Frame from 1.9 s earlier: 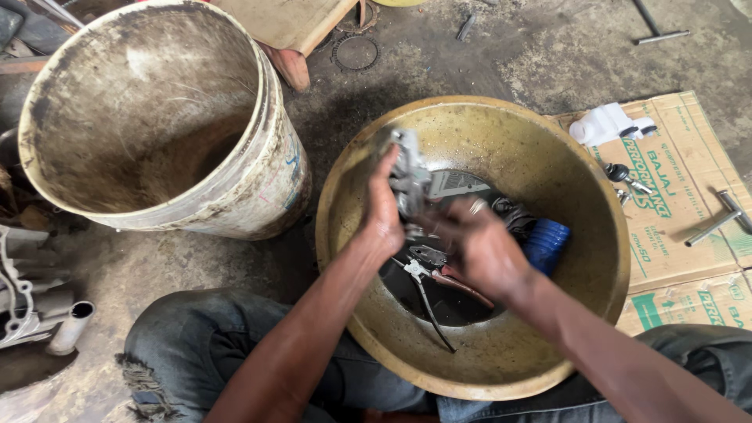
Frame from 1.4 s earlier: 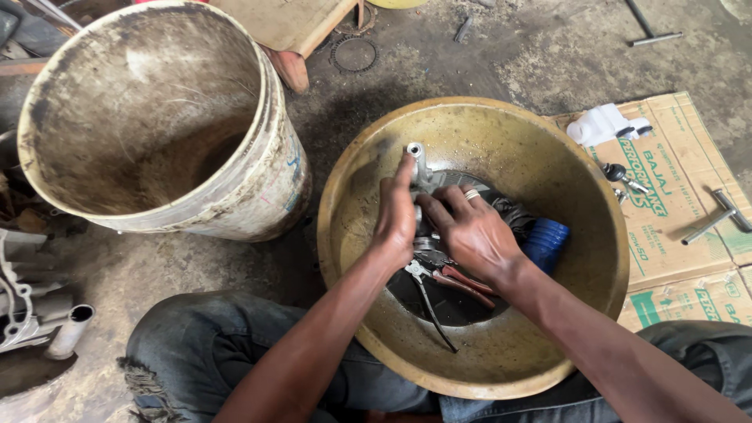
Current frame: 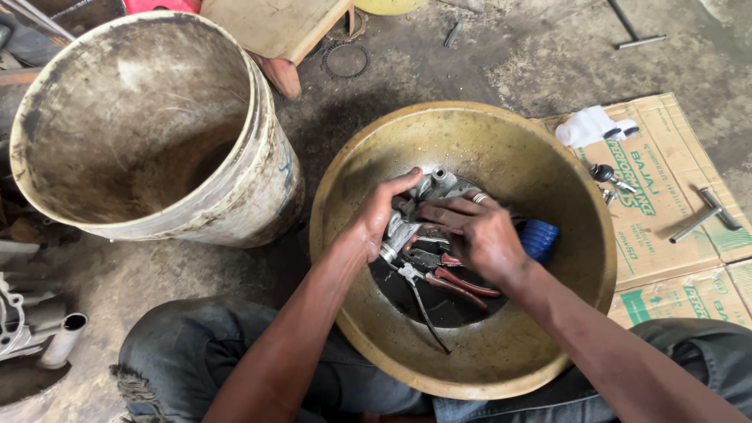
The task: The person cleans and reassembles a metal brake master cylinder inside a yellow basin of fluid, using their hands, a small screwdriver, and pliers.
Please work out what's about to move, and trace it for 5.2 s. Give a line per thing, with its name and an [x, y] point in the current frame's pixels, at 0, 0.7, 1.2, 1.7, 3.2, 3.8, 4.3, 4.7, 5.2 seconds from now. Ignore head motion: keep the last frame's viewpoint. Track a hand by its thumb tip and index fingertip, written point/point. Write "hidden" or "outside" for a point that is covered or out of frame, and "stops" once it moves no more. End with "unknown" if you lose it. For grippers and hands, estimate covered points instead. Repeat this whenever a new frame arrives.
metal brake master cylinder: [414, 214] [415, 218] [414, 218] [411, 211] [397, 197] [403, 208] [408, 213] [406, 205] [406, 198]
maroon sandpaper with blue backing: hidden hidden [458, 205] [427, 228] hidden [413, 232] [414, 232] [418, 228] [423, 224]
left hand: [417, 170]/[431, 201] [420, 173]/[433, 197] [418, 175]/[431, 198] [409, 170]/[421, 185] [380, 156]/[409, 181] [400, 172]/[413, 189] [404, 174]/[418, 200] [399, 169]/[416, 193] [393, 166]/[416, 179]
right hand: [456, 226]/[427, 211] [458, 224]/[429, 204] [456, 219]/[429, 201] [440, 249]/[416, 226] [477, 201]/[461, 183] [440, 256]/[404, 228] [453, 236]/[398, 223] [436, 244]/[407, 222] [443, 232]/[410, 211]

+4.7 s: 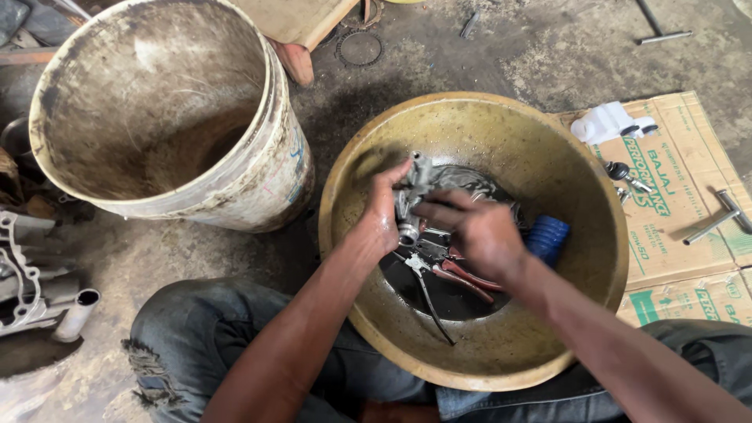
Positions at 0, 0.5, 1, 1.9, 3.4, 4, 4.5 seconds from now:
metal brake master cylinder: [412, 197] [413, 190] [415, 186] [415, 180] [408, 181] [386, 183] [386, 182]
maroon sandpaper with blue backing: [425, 221] [430, 217] [435, 212] [436, 210] [427, 230] [411, 239] [424, 229]
left hand: [406, 161]/[423, 186] [400, 158]/[423, 172] [388, 154]/[419, 170] [409, 177]/[426, 182] [388, 159]/[420, 170] [351, 148]/[390, 151] [348, 144]/[394, 146]
right hand: [442, 237]/[414, 215] [449, 225]/[417, 204] [448, 216]/[409, 197] [450, 221]/[415, 189] [436, 224]/[414, 204] [438, 248]/[403, 224] [454, 233]/[415, 225]

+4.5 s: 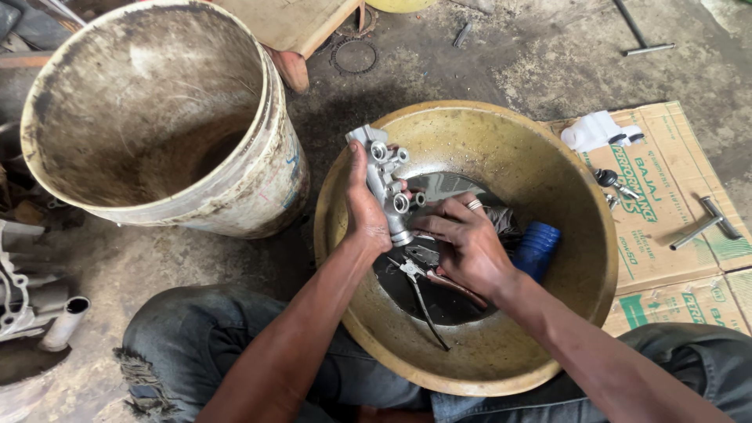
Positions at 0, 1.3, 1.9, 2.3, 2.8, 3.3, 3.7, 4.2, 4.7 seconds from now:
metal brake master cylinder: [385, 186] [388, 190] [390, 186] [391, 192] [385, 189] [403, 198] [396, 199] stops
maroon sandpaper with blue backing: [423, 233] [422, 234] [417, 239] [424, 238] [449, 217] [472, 213] [442, 199] stops
left hand: [349, 147]/[394, 151] [354, 148]/[396, 158] [356, 150]/[390, 153] [360, 149]/[393, 157] [347, 147]/[395, 159] [384, 152]/[408, 166] [389, 150]/[393, 158] [386, 158]/[382, 159] [388, 156]/[378, 152]
right hand: [453, 237]/[414, 229] [442, 234]/[407, 223] [440, 229]/[408, 227] [442, 240]/[409, 222] [460, 229]/[433, 215] [474, 227]/[471, 217] [427, 215]/[421, 201] [428, 206]/[426, 191] [426, 216]/[433, 197]

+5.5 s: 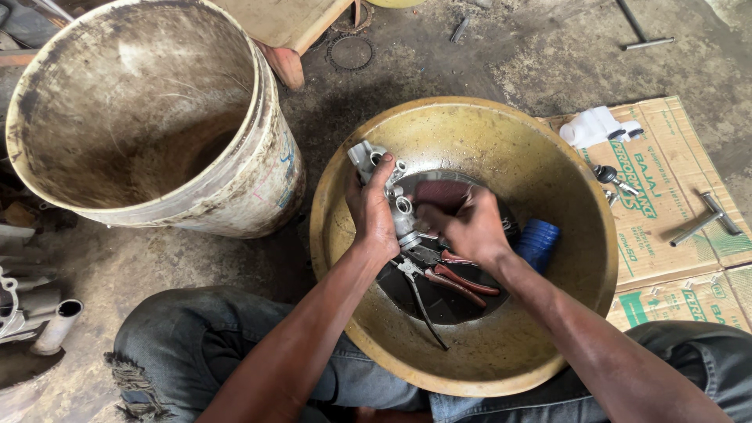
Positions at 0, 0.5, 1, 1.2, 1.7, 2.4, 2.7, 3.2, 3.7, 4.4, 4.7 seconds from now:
metal brake master cylinder: [394, 197] [395, 197] [398, 197] [403, 199] [408, 203] [405, 205] [408, 211] [414, 210] stops
maroon sandpaper with blue backing: [441, 194] [442, 194] [451, 185] [455, 183] [443, 192] [444, 201] [443, 188] [452, 225] [444, 226] [440, 230] [436, 234]
left hand: [388, 158]/[378, 155] [387, 161]/[384, 159] [390, 155]/[416, 172] [404, 158]/[420, 170] [401, 155]/[420, 167] [386, 161]/[401, 162] [403, 163]/[427, 180] [419, 168]/[440, 186] [416, 169]/[436, 186] [411, 168]/[430, 178] [421, 175]/[437, 184]
right hand: [424, 215]/[423, 200] [427, 212]/[434, 204] [433, 198]/[432, 198] [438, 195]/[434, 194] [432, 212]/[426, 199] [421, 209]/[417, 207] [433, 209]/[422, 196] [454, 239]/[425, 232] [450, 249]/[424, 229] [465, 244]/[425, 226] [458, 248]/[427, 223]

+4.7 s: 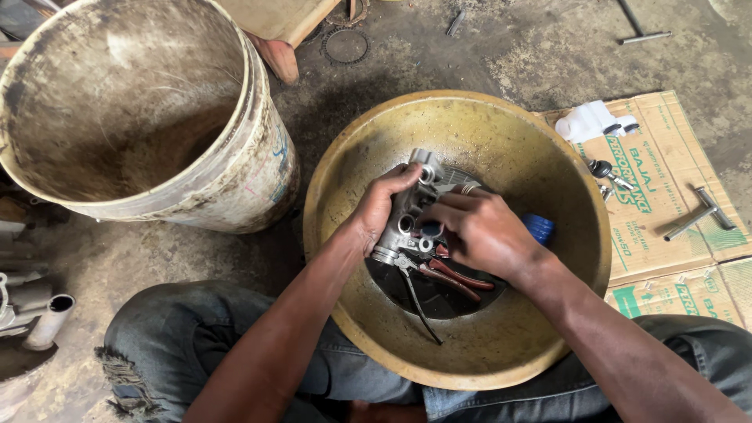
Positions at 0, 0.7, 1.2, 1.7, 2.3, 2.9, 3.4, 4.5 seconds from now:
metal brake master cylinder: [408, 209] [379, 183] [378, 185] [381, 188] [395, 206] [402, 223] [392, 216] [395, 209]
maroon sandpaper with blue backing: [431, 228] [405, 236] [401, 245] [423, 228] [471, 201] [423, 211] [446, 205] [400, 236]
left hand: [416, 168]/[432, 178] [363, 148]/[372, 144] [359, 149]/[376, 146] [362, 147]/[387, 148] [390, 155]/[404, 173] [389, 163]/[410, 181] [360, 150]/[398, 177] [369, 155]/[397, 165]
right hand: [453, 241]/[422, 217] [434, 233]/[405, 218] [429, 245]/[398, 221] [454, 236]/[422, 207] [474, 211]/[463, 201] [436, 225]/[409, 212] [463, 225]/[430, 201] [448, 235]/[408, 229]

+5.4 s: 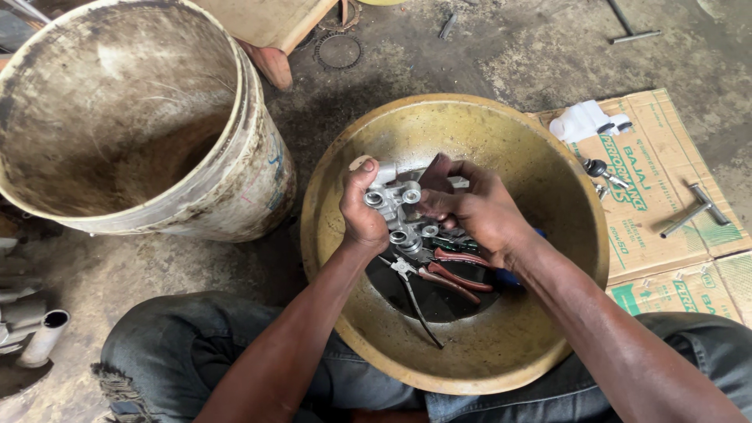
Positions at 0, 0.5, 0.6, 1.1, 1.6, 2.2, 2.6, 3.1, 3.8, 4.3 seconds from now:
maroon sandpaper with blue backing: [436, 176] [430, 199] [429, 199] [424, 203] [421, 210] [425, 210] [483, 172] [498, 213] hidden hidden
small green-handled screwdriver: hidden hidden hidden hidden hidden hidden hidden [431, 232] [454, 179] [437, 183]
left hand: [367, 164]/[392, 167] [366, 167]/[378, 164] [365, 166]/[379, 164] [363, 164]/[377, 161] [360, 164]/[378, 161] [357, 161]/[381, 164] [381, 155]/[413, 179] [361, 142]/[401, 165] [363, 152]/[392, 169] [356, 156]/[378, 165]
right hand: [424, 206]/[428, 183] [421, 208]/[425, 190] [422, 209]/[426, 187] [422, 212]/[423, 178] [420, 210]/[426, 190] [421, 208]/[429, 186] [486, 192]/[477, 158] [460, 242]/[432, 235] [454, 174]/[452, 150] [430, 185]/[430, 180]

